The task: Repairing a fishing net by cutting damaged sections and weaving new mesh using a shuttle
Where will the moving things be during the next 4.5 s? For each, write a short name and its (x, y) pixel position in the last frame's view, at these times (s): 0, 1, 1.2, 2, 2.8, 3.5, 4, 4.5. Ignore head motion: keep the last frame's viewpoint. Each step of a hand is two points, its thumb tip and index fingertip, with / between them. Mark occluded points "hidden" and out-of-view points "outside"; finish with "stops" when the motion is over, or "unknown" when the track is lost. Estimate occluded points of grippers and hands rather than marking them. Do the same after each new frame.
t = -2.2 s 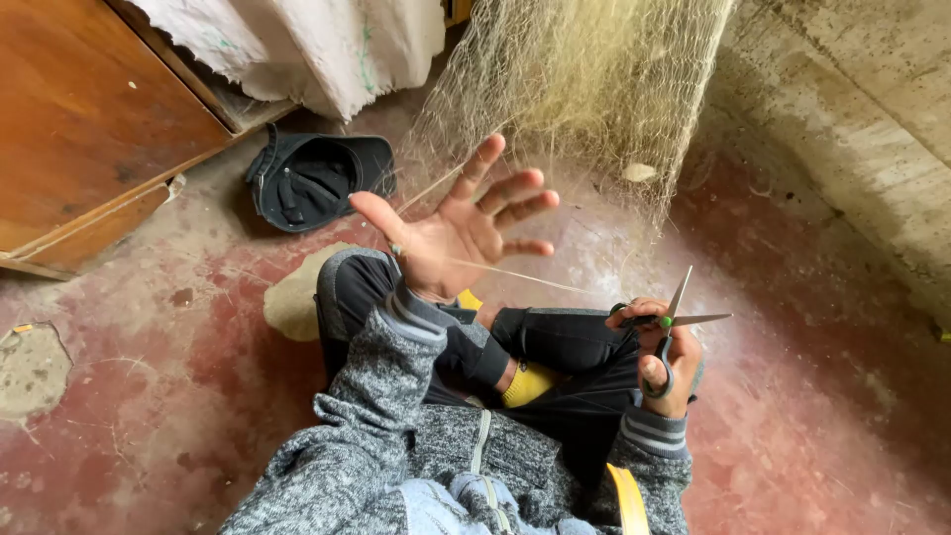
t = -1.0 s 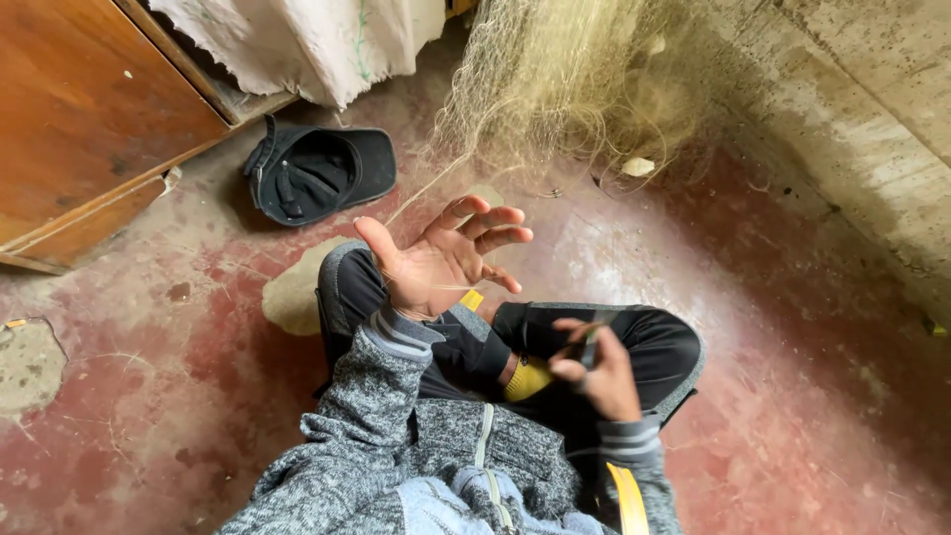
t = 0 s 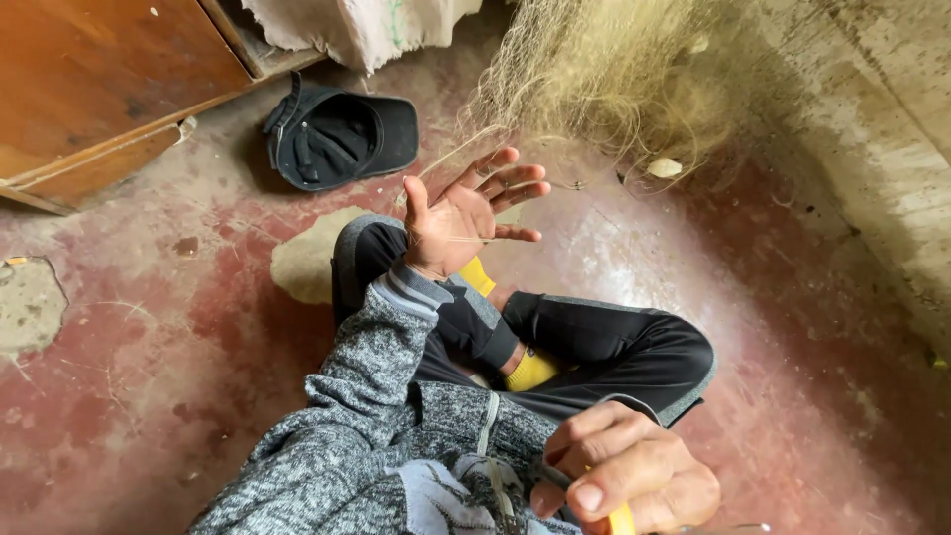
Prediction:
green-and-black scissors: (553, 476) (581, 288) (594, 262) (626, 297) (624, 341) (543, 398) (609, 305) (579, 265)
yellow netting shuttle: (621, 519) (523, 337) (514, 322) stops
pale nylon fishing net: (602, 74) (628, 71) (620, 70) (630, 82) (616, 85) (600, 89) (605, 92) (591, 91)
left hand: (407, 182)/(515, 151) (455, 170)/(563, 139) (462, 174)/(567, 133) (482, 198)/(533, 196) (463, 236)/(536, 262) (459, 231)/(517, 254) (469, 250)/(524, 252) (476, 268)/(527, 257)
right hand: (586, 516)/(593, 517) (588, 345)/(560, 248) (602, 317)/(578, 233) (639, 345)/(599, 284) (584, 377)/(598, 339) (553, 447)/(520, 396) (610, 348)/(611, 290) (600, 309)/(591, 259)

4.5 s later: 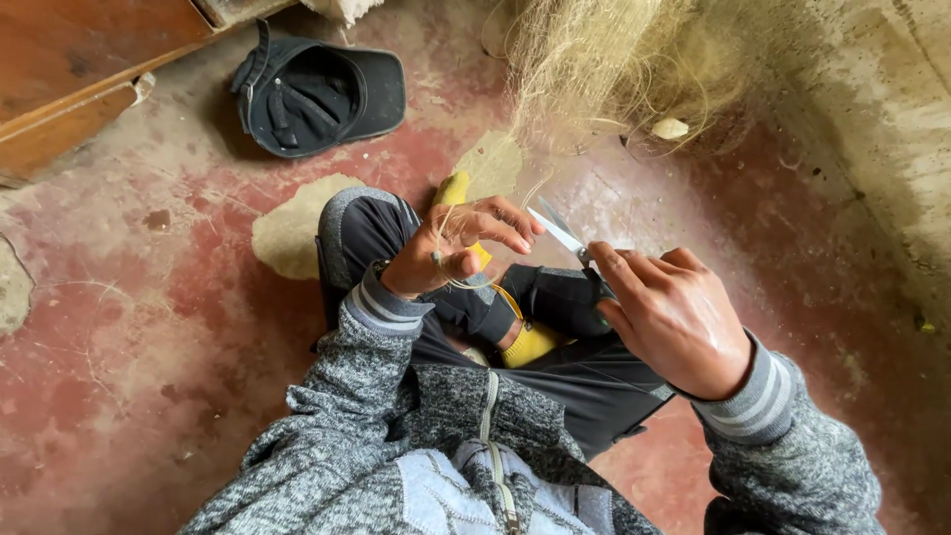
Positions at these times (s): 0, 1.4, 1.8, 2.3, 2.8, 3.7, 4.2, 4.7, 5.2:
green-and-black scissors: (582, 256) (581, 260) (578, 257) (615, 260) (597, 271) (575, 290) (684, 225) (575, 235) (582, 244)
pale nylon fishing net: (606, 62) (612, 68) (607, 69) (601, 69) (607, 78) (601, 81) (595, 76) (589, 45) (581, 48)
left hand: (471, 273)/(527, 253) (474, 286)/(533, 263) (474, 288)/(529, 265) (470, 280)/(520, 266) (461, 285)/(517, 277) (455, 300)/(516, 286) (400, 210)/(483, 235) (377, 209)/(480, 224) (367, 205)/(468, 181)
right hand: (604, 303)/(595, 249) (603, 307)/(592, 251) (607, 305)/(593, 249) (641, 312)/(634, 249) (639, 299)/(615, 247) (621, 310)/(602, 266) (694, 258)/(692, 235) (582, 249)/(587, 245) (557, 241)/(562, 229)

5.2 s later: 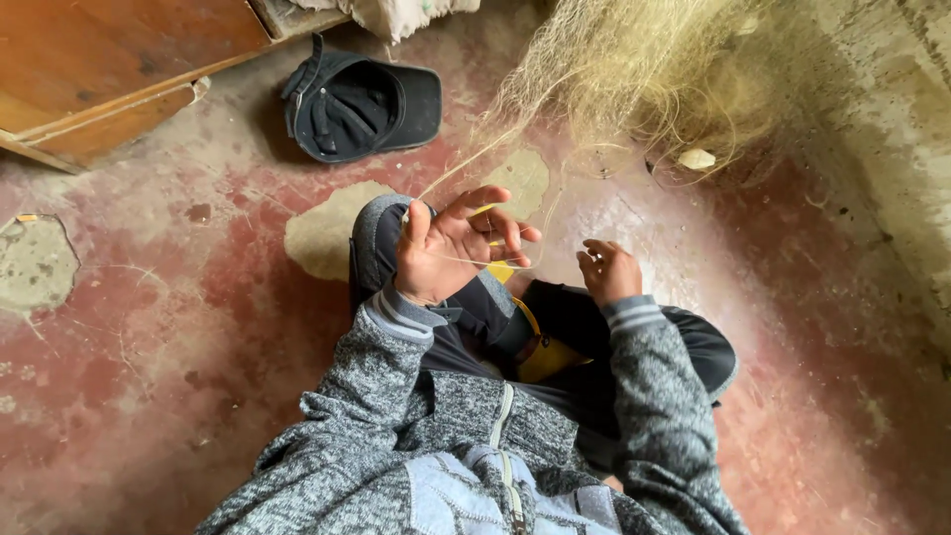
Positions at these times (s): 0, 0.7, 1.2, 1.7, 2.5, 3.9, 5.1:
yellow netting shuttle: (526, 315) (521, 316) (516, 310) (540, 330) (647, 365) (730, 335) (642, 238)
pale nylon fishing net: (624, 71) (637, 96) (655, 84) (686, 49) (737, 56) (724, 71) (655, 68)
left hand: (408, 206)/(505, 190) (421, 210)/(515, 227) (429, 212)/(521, 228) (444, 205)/(535, 222) (470, 232)/(569, 238) (539, 213)/(545, 250) (522, 210)/(519, 224)
right hand: (579, 257)/(585, 246) (524, 348)/(528, 327) (522, 323)/(517, 311) (538, 308)/(545, 320) (612, 342)/(614, 322) (645, 294)/(632, 289) (637, 271)/(626, 265)

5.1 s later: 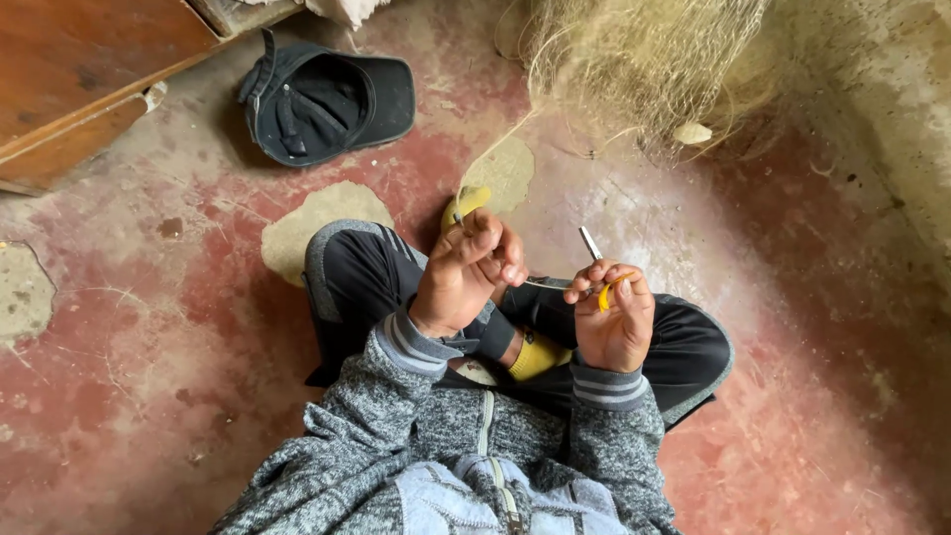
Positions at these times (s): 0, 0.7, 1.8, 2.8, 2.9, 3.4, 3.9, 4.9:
yellow netting shuttle: (608, 293) (610, 298) (561, 220) (554, 249) (558, 259) (580, 274) (578, 289) (728, 286)
pale nylon fishing net: (632, 64) (634, 74) (611, 91) (616, 112) (619, 117) (630, 113) (626, 124) (627, 133)
left hand: (489, 236)/(488, 249) (495, 247)/(496, 250) (506, 262)/(519, 255) (538, 301)/(532, 262) (532, 292)/(534, 278) (499, 268)/(511, 267) (464, 248)/(477, 254) (468, 266)/(484, 271)
right hand: (622, 285)/(610, 279) (618, 286)/(608, 281) (576, 219)/(581, 210) (568, 241)/(567, 236) (572, 250)/(567, 241) (598, 263)/(580, 258) (586, 284)/(574, 262) (741, 282)/(744, 263)

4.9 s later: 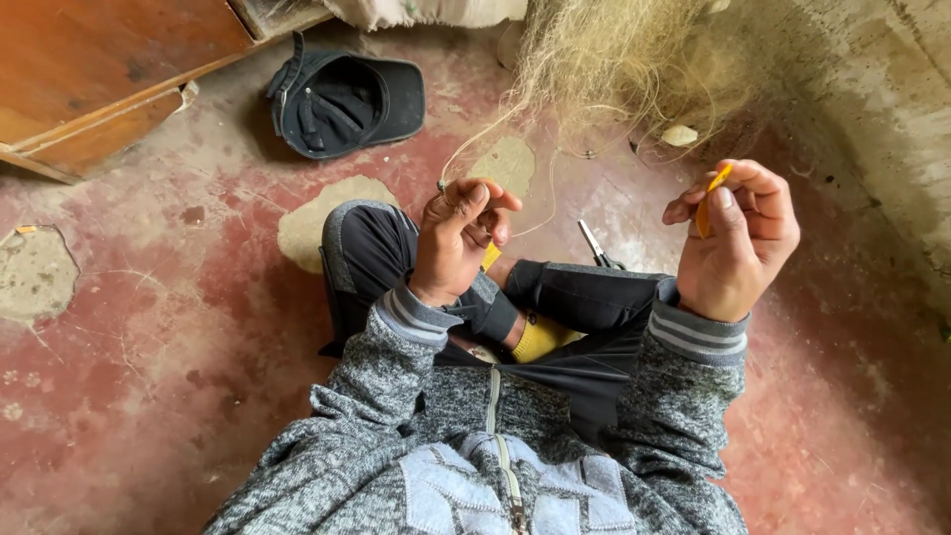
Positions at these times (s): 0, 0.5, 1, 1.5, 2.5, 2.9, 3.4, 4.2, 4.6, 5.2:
yellow netting shuttle: (709, 195) (728, 203) (572, 168) (609, 156) (655, 122) (723, 124) (658, 208) (538, 197) (533, 188) (549, 196)
pale nylon fishing net: (617, 62) (611, 68) (604, 65) (590, 68) (588, 73) (592, 79) (607, 75) (631, 59) stops
left hand: (482, 192)/(496, 197) (476, 193)/(488, 198) (506, 219)/(525, 196) (489, 195)/(500, 195) (485, 207)/(493, 213) (484, 207)/(490, 216) (481, 208)/(487, 211) (466, 202)/(472, 206) stops
right hand: (720, 188)/(721, 173) (740, 198)/(750, 180) (578, 172)/(574, 154) (615, 164)/(613, 141) (665, 125)/(662, 117) (728, 125)/(736, 109) (661, 202)/(668, 194) (549, 195)/(540, 190) (554, 188)/(538, 179) (537, 199)/(534, 195)

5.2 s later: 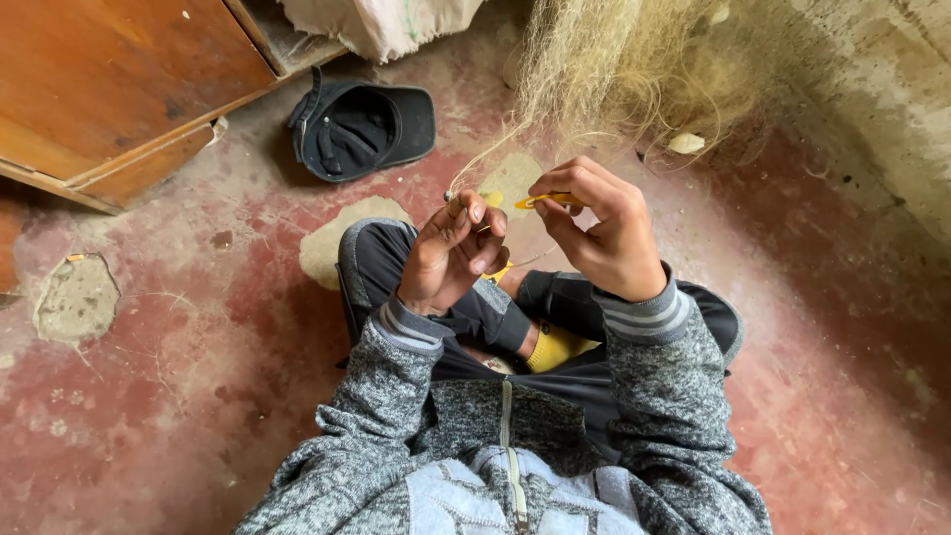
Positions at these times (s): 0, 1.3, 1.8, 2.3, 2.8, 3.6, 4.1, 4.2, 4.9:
yellow netting shuttle: (545, 199) (413, 407) (386, 409) (563, 268) (556, 242) (564, 236) (663, 298) (698, 319) (567, 245)
pale nylon fishing net: (617, 67) (625, 81) (634, 85) (627, 87) (623, 95) (626, 94) (614, 88) stops
left hand: (466, 214)/(472, 217) (499, 223)/(508, 226) (528, 233)/(532, 234) (521, 229)/(525, 230) (527, 238)/(533, 241) (526, 238)/(531, 242) (510, 222)/(516, 224) stops
right hand: (534, 202)/(530, 198) (446, 400)/(412, 390) (413, 398)/(385, 391) (568, 277)/(568, 267) (571, 245)/(559, 236) (575, 240)/(587, 202) (653, 297)/(657, 296) (685, 328)/(679, 316) (524, 229)/(521, 227)

